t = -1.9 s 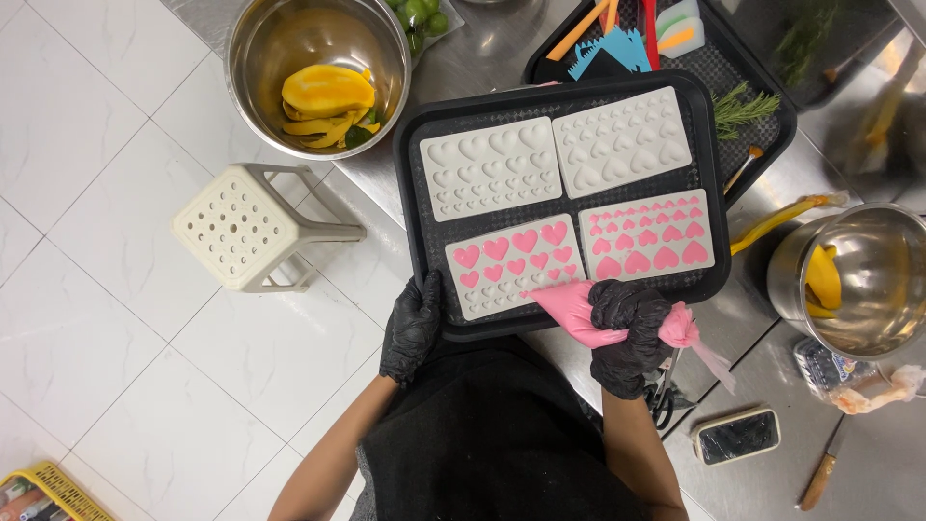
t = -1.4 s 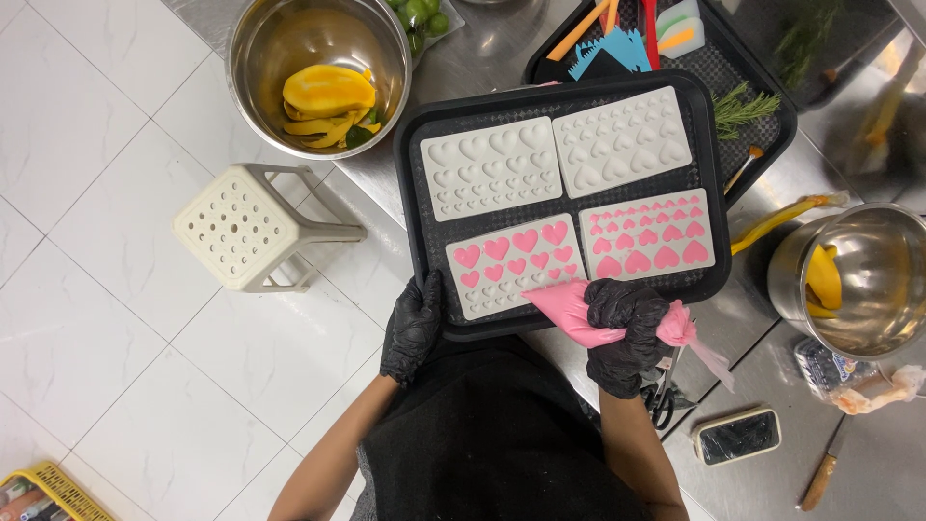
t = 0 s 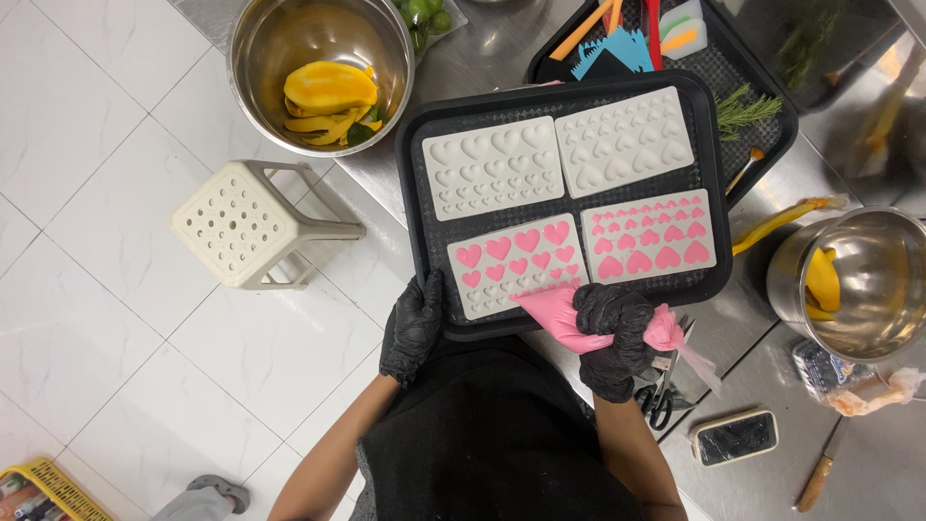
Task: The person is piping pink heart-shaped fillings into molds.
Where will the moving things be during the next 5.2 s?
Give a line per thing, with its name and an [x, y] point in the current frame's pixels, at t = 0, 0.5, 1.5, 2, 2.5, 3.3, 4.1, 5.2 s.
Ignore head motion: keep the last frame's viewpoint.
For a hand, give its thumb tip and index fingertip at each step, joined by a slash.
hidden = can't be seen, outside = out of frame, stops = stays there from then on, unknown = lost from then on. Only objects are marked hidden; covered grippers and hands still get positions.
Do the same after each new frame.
pink piping bag: [589, 318] [571, 315] [575, 320] [557, 317] [558, 320] [552, 319] [545, 324] [539, 307]
right hand: [636, 313]/[608, 327] [606, 303]/[590, 323] [619, 309]/[595, 329] [592, 304]/[576, 327] [589, 320]/[581, 336] [595, 305]/[569, 332] [578, 317]/[558, 337] [564, 299]/[557, 319]

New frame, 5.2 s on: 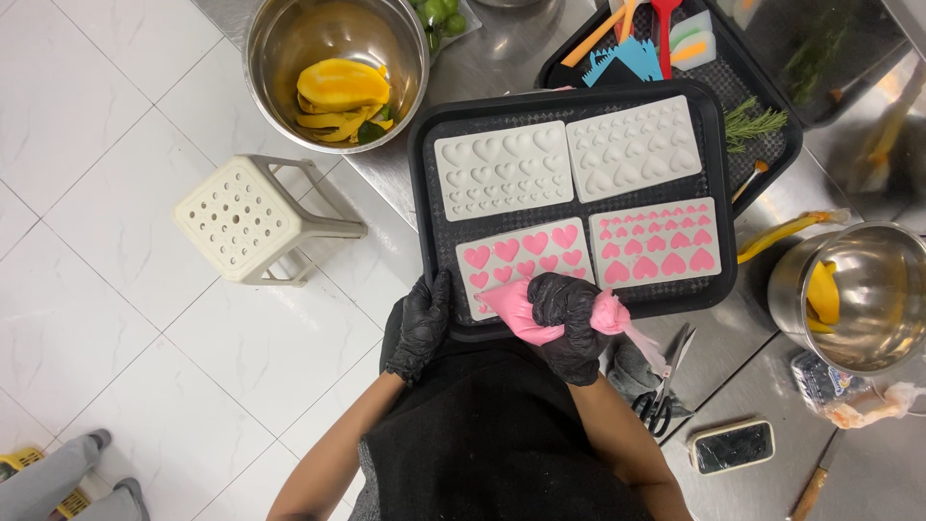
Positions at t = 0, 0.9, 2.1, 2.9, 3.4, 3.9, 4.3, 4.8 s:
pink piping bag: [544, 310] [548, 314] [569, 310] [565, 315] [571, 313] [574, 310] [587, 309] [585, 315]
right hand: [570, 303]/[561, 322] [586, 303]/[558, 327] [605, 299]/[586, 319] [599, 309]/[581, 328] [604, 307]/[586, 320] [616, 301]/[592, 321] [636, 302]/[604, 316] [618, 311]/[602, 326]

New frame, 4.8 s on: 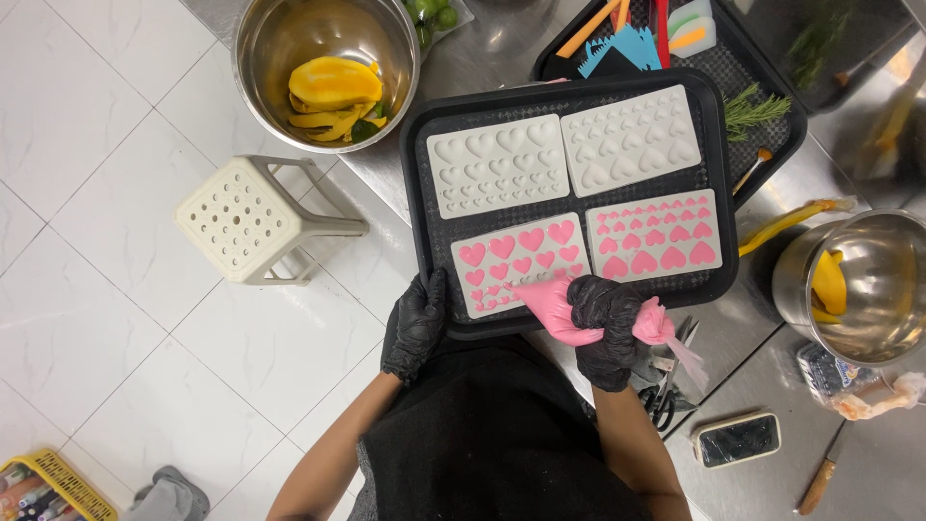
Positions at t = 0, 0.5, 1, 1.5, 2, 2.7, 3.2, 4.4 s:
pink piping bag: [583, 311] [584, 307] [587, 310] [605, 304] [603, 309] [604, 309] [608, 306] [619, 309]
right hand: [616, 307]/[601, 322] [618, 301]/[599, 314] [626, 307]/[602, 319] [632, 274]/[644, 282] [641, 306]/[626, 312] [643, 307]/[622, 312] [659, 308]/[640, 315] [657, 294]/[668, 301]

